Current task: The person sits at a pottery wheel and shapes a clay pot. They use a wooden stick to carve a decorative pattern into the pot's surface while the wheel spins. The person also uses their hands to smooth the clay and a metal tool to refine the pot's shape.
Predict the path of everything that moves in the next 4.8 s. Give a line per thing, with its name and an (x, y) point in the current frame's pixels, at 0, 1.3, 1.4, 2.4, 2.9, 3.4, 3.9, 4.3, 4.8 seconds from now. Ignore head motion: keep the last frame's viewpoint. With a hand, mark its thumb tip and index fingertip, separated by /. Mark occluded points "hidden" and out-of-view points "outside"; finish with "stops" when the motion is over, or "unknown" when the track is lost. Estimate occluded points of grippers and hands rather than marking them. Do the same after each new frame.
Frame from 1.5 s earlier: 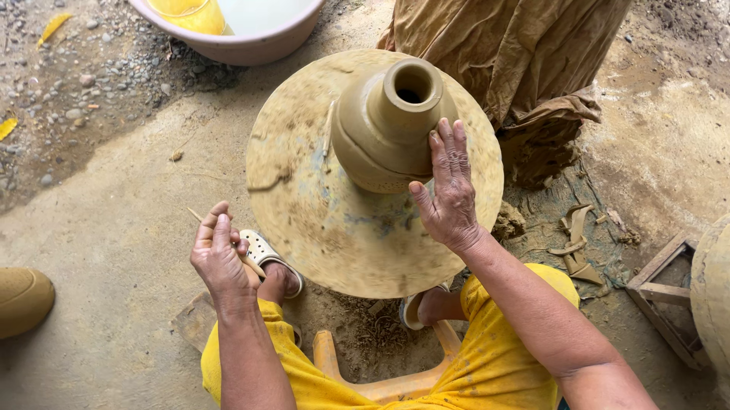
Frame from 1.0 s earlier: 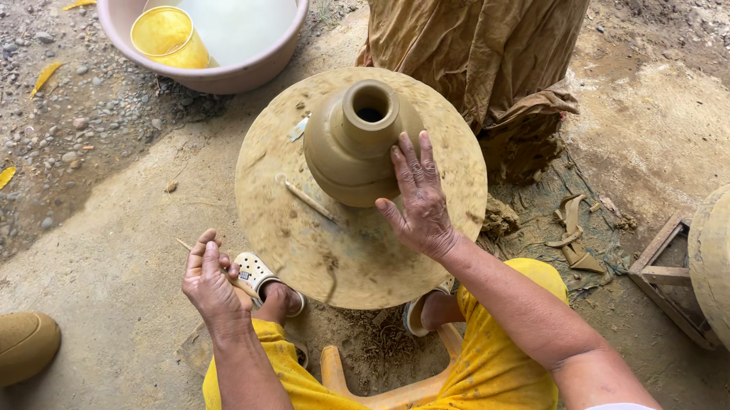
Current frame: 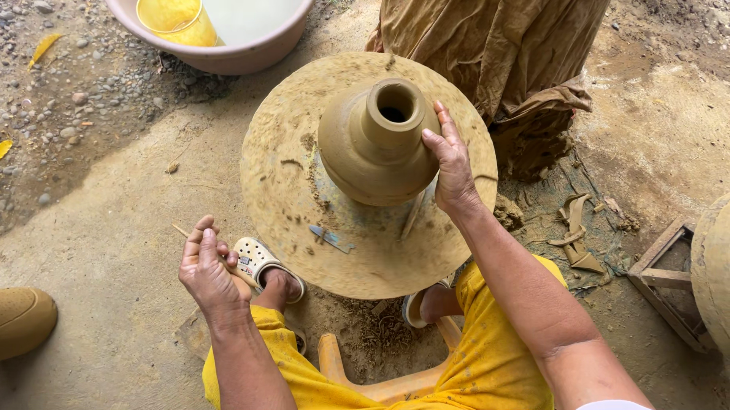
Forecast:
pointed wooden stick: (214, 254) hidden hidden (414, 307) (411, 308) (405, 309) stops
left hand: (209, 231)/(209, 220) (283, 239)/(259, 226) (323, 264)/(290, 246) (436, 329)/(426, 312) (435, 331)/(424, 310) (429, 331)/(419, 311) stops
right hand: (428, 134)/(437, 104) (437, 141)/(453, 101) (436, 140)/(451, 100) (418, 145)/(440, 96) (397, 169)/(426, 114) (399, 169)/(421, 124) (393, 179)/(426, 132) (411, 150)/(432, 106) (384, 170)/(422, 119)

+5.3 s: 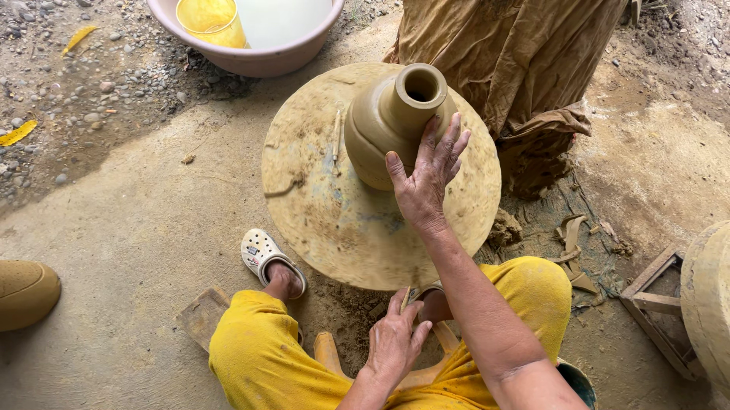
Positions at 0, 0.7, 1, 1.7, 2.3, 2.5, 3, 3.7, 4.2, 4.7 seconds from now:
pointed wooden stick: (404, 303) (403, 305) (403, 303) (401, 303) (400, 306) (398, 305) (400, 306) (399, 302) (519, 213) (483, 174)
left hand: (428, 325)/(417, 304) (426, 325)/(415, 303) (427, 325)/(416, 303) (426, 328)/(414, 304) (424, 329)/(413, 306) (422, 328)/(411, 305) (424, 328)/(413, 306) (391, 308)/(384, 260) (377, 280)/(344, 250) (379, 290)/(374, 264)
right hand: (386, 155)/(435, 117) (414, 145)/(450, 114) (403, 148)/(433, 110) (426, 150)/(452, 100) (402, 190)/(445, 129) (443, 163)/(450, 137) (424, 163)/(447, 126) (406, 328)/(404, 301) (545, 218)/(534, 207) (478, 171)/(479, 167)

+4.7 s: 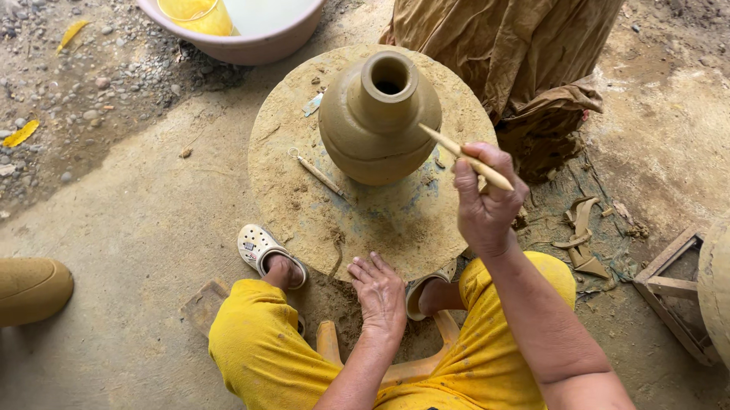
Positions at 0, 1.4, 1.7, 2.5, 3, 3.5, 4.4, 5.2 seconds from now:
pointed wooden stick: (465, 157) (453, 166) (452, 157) (442, 167) (453, 156) (448, 174) (458, 166) (449, 177)
left hand: (377, 277)/(371, 251) (364, 277)/(323, 234) (355, 274)/(315, 228) (343, 270)/(307, 223) (339, 270)/(309, 222) (352, 272)/(309, 226) (374, 282)/(328, 241) (364, 278)/(322, 235)
right hand: (461, 155)/(462, 150) (441, 165)/(448, 159) (441, 157)/(449, 155) (429, 162)/(436, 158) (443, 156)/(450, 154) (438, 171)/(444, 168) (444, 160)/(450, 156) (438, 172)/(444, 169)

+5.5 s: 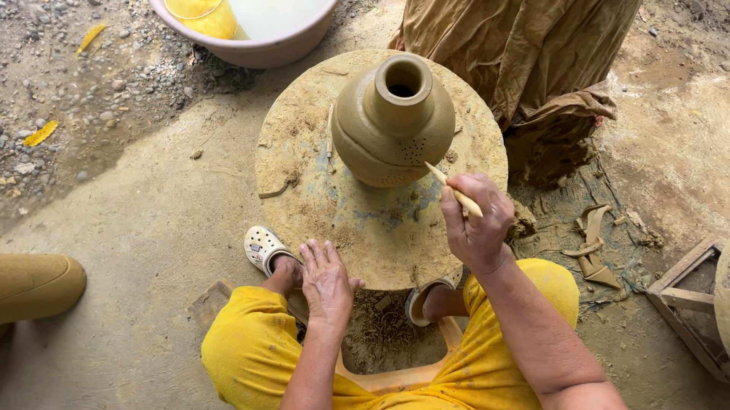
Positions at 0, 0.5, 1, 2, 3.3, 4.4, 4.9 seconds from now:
right hand: (444, 187)/(449, 185) (448, 178)/(454, 173) (438, 176)/(444, 172) (441, 194)/(446, 193) (449, 189)/(454, 183) (446, 203)/(450, 200) (446, 191)/(453, 188)

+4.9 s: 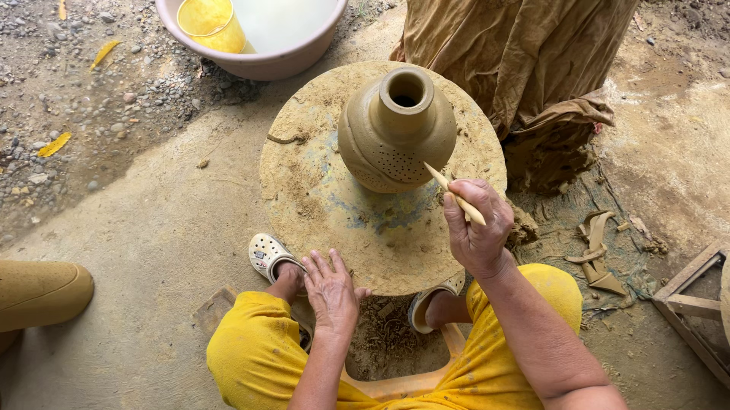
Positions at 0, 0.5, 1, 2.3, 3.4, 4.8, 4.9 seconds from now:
pointed wooden stick: (455, 194) (455, 182) (456, 191) (451, 214) (457, 177) (420, 218) (417, 220)
left hand: (368, 292)/(329, 248) (360, 291)/(323, 244) (361, 290)/(322, 243) (370, 290)/(324, 247) (360, 289)/(318, 240) (357, 290)/(321, 240) (352, 287)/(314, 240)
right hand: (443, 191)/(449, 188) (444, 179)/(452, 174) (446, 188)/(452, 184) (444, 209)/(447, 208) (447, 173)/(455, 169) (412, 220)/(417, 212) (409, 220)/(413, 212)

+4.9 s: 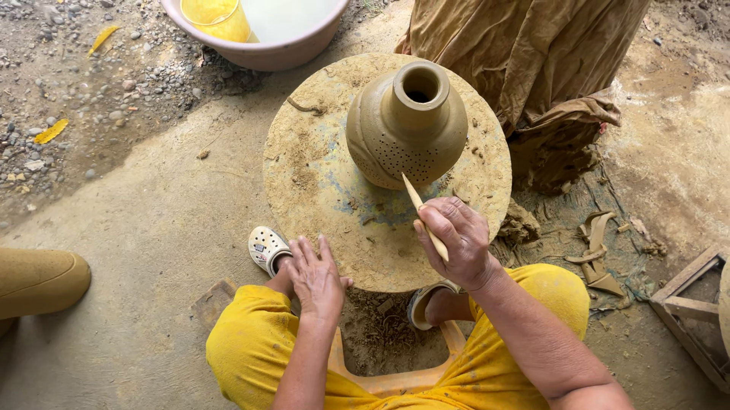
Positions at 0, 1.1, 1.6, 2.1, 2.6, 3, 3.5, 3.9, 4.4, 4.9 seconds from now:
pointed wooden stick: (424, 216) (447, 225) (451, 221) (449, 210) (461, 206) (444, 217) (440, 233) (441, 230) (442, 219) (447, 203)
left hand: (353, 282)/(316, 235) (384, 290)/(345, 249) (374, 290)/(339, 247) (368, 290)/(337, 251) (361, 291)/(333, 247) (354, 285)/(325, 238) (358, 287)/(318, 235) (367, 286)/(326, 247) (358, 289)/(327, 252) (354, 284)/(320, 244)
right hand: (417, 217)/(422, 209) (439, 218)/(442, 218) (442, 215)/(445, 215) (439, 208)/(445, 206) (449, 199)/(454, 196) (435, 216)/(440, 212) (432, 227)/(436, 224) (434, 224)/(438, 224) (433, 218)/(436, 216) (438, 200)/(445, 195)

